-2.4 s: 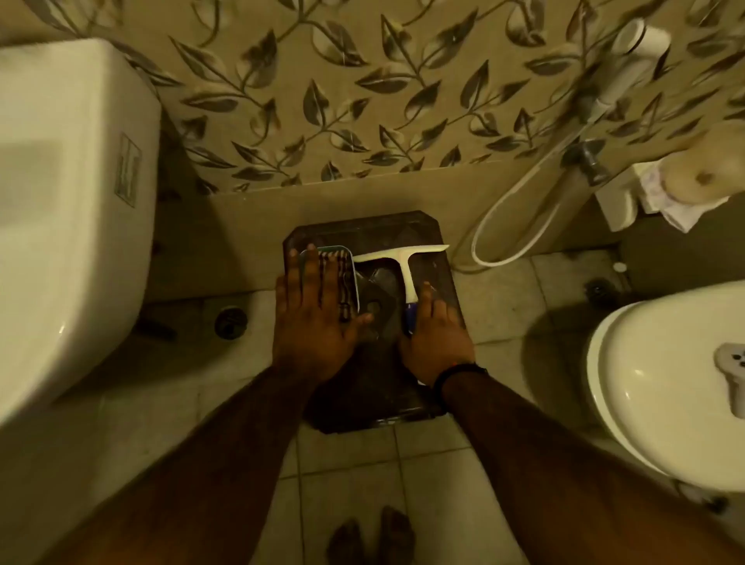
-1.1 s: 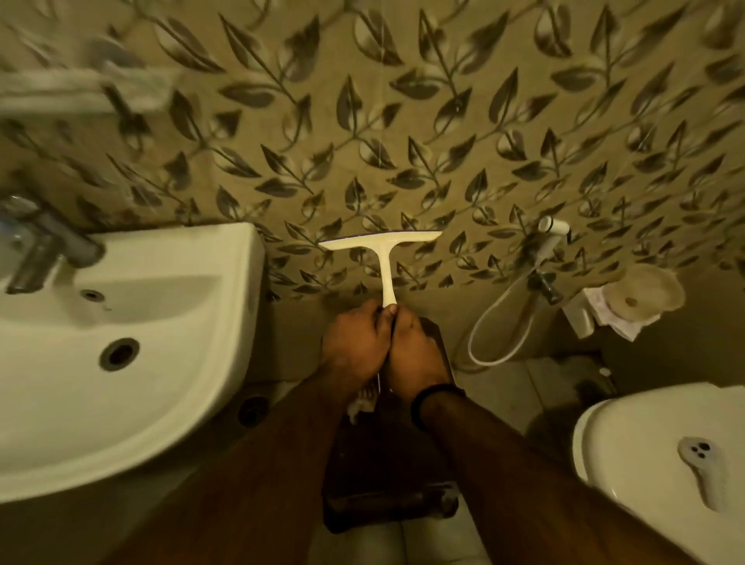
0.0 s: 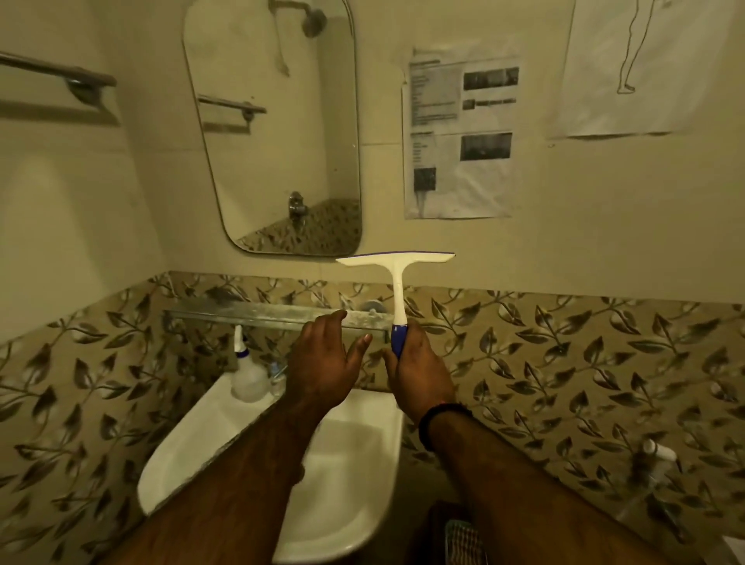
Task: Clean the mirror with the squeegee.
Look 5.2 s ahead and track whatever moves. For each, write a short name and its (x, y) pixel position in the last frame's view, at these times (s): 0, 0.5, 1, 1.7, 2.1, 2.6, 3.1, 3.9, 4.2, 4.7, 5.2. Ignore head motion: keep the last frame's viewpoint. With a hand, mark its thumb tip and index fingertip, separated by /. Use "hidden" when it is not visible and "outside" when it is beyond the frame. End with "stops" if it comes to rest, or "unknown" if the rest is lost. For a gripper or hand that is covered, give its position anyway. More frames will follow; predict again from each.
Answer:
white squeegee with blue handle: (398, 287) (376, 247) (351, 205) (326, 161) (307, 118) (294, 66) (286, 42) (288, 97) (291, 126) (297, 161) (300, 203)
left hand: (364, 333)/(342, 311) (341, 296)/(309, 269) (331, 257)/(294, 234) (306, 234)/(264, 216) (289, 222)/(242, 213) (286, 224)/(237, 212) (280, 214)/(238, 214) (277, 219)/(237, 216) (272, 223)/(237, 217) (274, 227)/(239, 219) (275, 232)/(240, 223)
right hand: (386, 346)/(406, 321) (364, 303)/(381, 282) (347, 260)/(361, 239) (322, 215)/(335, 192) (303, 174)/(316, 149) (288, 131)/(305, 103) (282, 103)/(298, 78) (283, 152)/(300, 129) (286, 179)/(302, 157) (295, 211)/(307, 189) (293, 250)/(309, 229)

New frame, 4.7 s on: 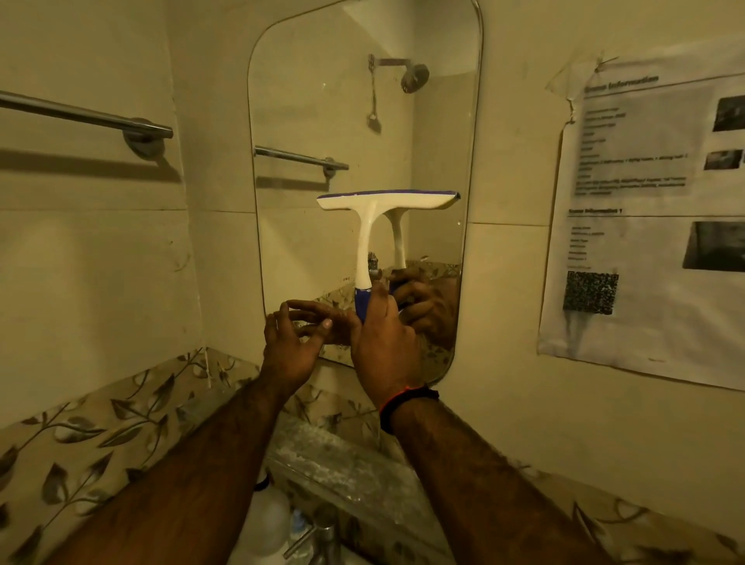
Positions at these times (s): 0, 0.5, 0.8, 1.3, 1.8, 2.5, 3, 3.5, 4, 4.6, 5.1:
white squeegee with blue handle: (364, 238) (361, 298) (356, 321) (356, 336) (356, 357) (359, 346) (359, 352) (360, 379) (359, 388) (359, 402) (347, 391)
left hand: (324, 320)/(283, 302) (325, 327)/(284, 308) (323, 327)/(288, 308) (329, 335)/(295, 316) (329, 341)/(297, 322) (330, 341)/(302, 322) (330, 343)/(299, 323) (328, 356)/(294, 326) (330, 362)/(294, 328) (330, 380)/(299, 333) (298, 384)/(281, 329)
right hand: (349, 311)/(374, 279) (338, 370)/(369, 337) (333, 392)/(361, 365) (332, 406)/(359, 378) (326, 427)/(353, 400) (339, 417)/(365, 389) (338, 425)/(363, 392) (333, 451)/(363, 420) (326, 460)/(355, 431) (327, 473)/(354, 448) (310, 467)/(344, 432)

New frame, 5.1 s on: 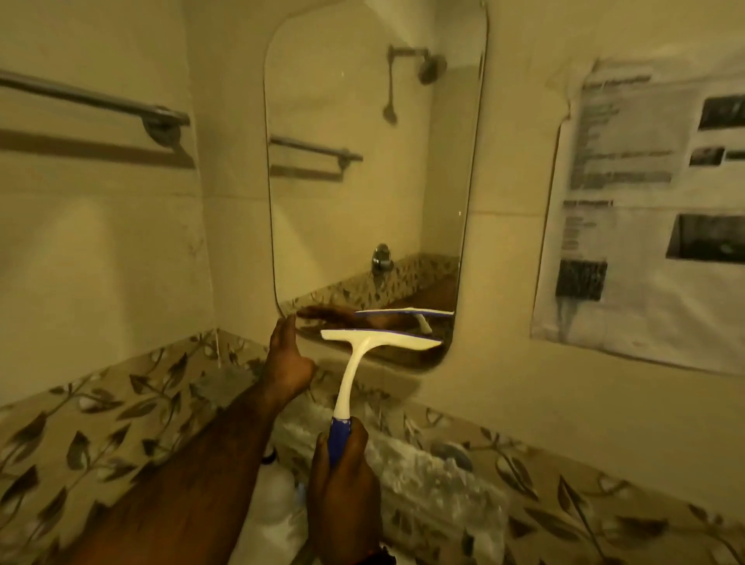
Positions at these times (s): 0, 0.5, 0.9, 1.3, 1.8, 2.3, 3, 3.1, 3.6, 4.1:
white squeegee with blue handle: (352, 368) (324, 134) (326, 59) (328, 38) (331, 125) (332, 238) (331, 318) (330, 326) (329, 354) (330, 368)
left hand: (305, 363)/(290, 311) (310, 326)/(286, 278) (308, 307)/(285, 253) (310, 305)/(287, 254) (308, 332)/(296, 286) (304, 327)/(296, 293) (292, 361)/(297, 302) (292, 362)/(299, 302) (294, 370)/(301, 309) (299, 373)/(300, 315)
right hand: (317, 434)/(349, 405) (303, 199)/(328, 185) (305, 132)/(331, 117) (307, 108)/(334, 97) (305, 188)/(330, 177) (303, 296)/(326, 285) (299, 374)/(322, 362) (299, 381)/(323, 368) (297, 409)/(323, 393) (295, 424)/(320, 411)

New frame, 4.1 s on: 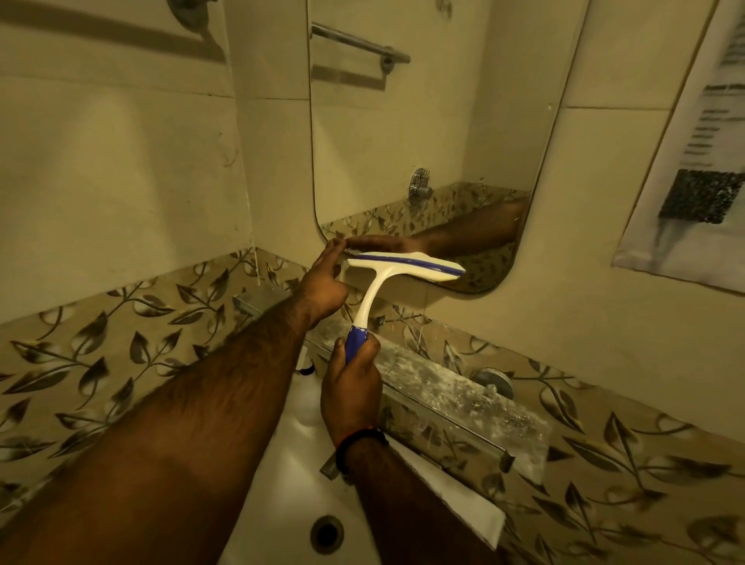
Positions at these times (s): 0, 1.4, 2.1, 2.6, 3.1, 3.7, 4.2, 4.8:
white squeegee with blue handle: (372, 290) (369, 68) outside outside outside (354, 82) (358, 182) (362, 240)
left hand: (339, 294)/(341, 235) (342, 214)/(343, 188) (331, 205)/(310, 157) (352, 192)/(321, 152) (361, 204)/(326, 161) (350, 212)/(340, 171) (349, 245)/(341, 202) (341, 275)/(332, 223)
right hand: (337, 342)/(361, 331) (337, 148)/(365, 141) outside outside (326, 30)/(352, 17) (336, 154)/(355, 147) (340, 246)/(360, 231) (339, 297)/(357, 287)

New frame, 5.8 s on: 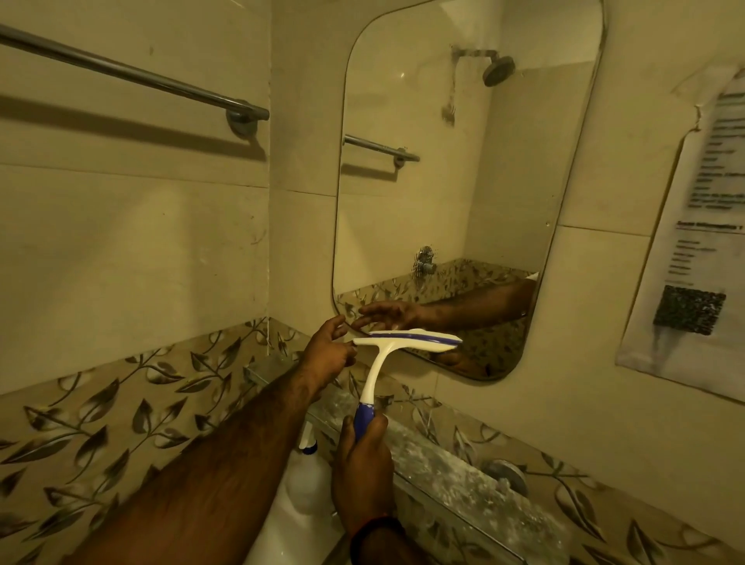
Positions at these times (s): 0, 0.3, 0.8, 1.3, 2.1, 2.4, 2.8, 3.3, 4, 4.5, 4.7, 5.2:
white squeegee with blue handle: (376, 367) (374, 370) (373, 386) (374, 265) (359, 56) (365, 50) (358, 107) (344, 218) (335, 290) (334, 322) (333, 329) (339, 355)
left hand: (353, 352)/(344, 317) (351, 361)/(345, 321) (352, 368)/(344, 335) (351, 320)/(346, 308) (358, 284)/(337, 250) (360, 297)/(334, 265) (352, 308)/(332, 281) (319, 318)/(330, 314) (303, 349)/(303, 330) (300, 347)/(305, 345) (295, 340)/(298, 341) (332, 332)/(309, 301)
right hand: (345, 420)/(367, 406) (344, 419)/(364, 411) (343, 433)/(365, 425) (344, 319)/(362, 313) (345, 126)/(359, 119) (349, 115)/(363, 113) (354, 183)/(356, 177) (341, 282)/(347, 280) (317, 340)/(322, 340) (312, 368)/(314, 368) (310, 375)/(315, 372) (312, 403)/(314, 404)

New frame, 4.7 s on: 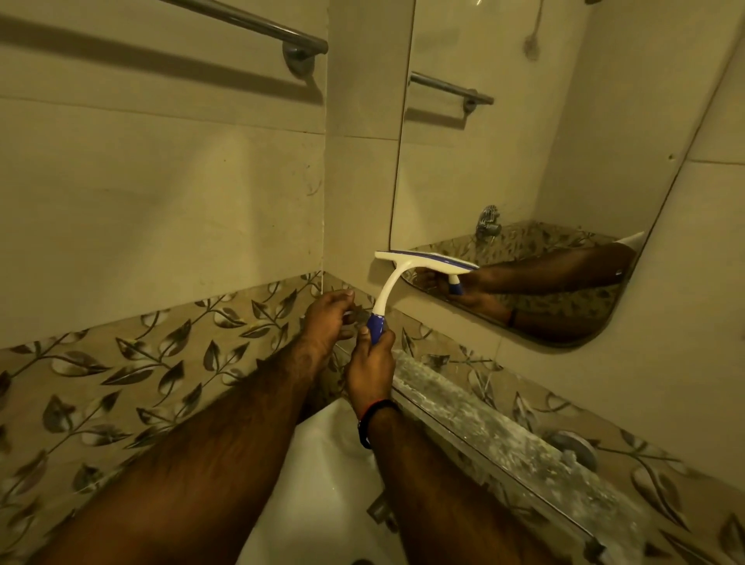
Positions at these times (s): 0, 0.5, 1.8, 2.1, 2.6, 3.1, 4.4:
white squeegee with blue handle: (389, 284) (395, 310) outside outside outside (555, 111) (509, 299)
left hand: (351, 293)/(353, 294) (388, 287)/(365, 254) (463, 189)/(426, 165) (485, 199)/(432, 175) (480, 211)/(428, 181) (463, 221)/(412, 193) (454, 294)/(405, 263)
right hand: (365, 329)/(370, 326) (367, 356)/(368, 357) (513, 94)/(514, 104) (555, 21)/(552, 38) (559, 54)/(556, 71) (516, 191)/(513, 190) (474, 357)/(469, 356)

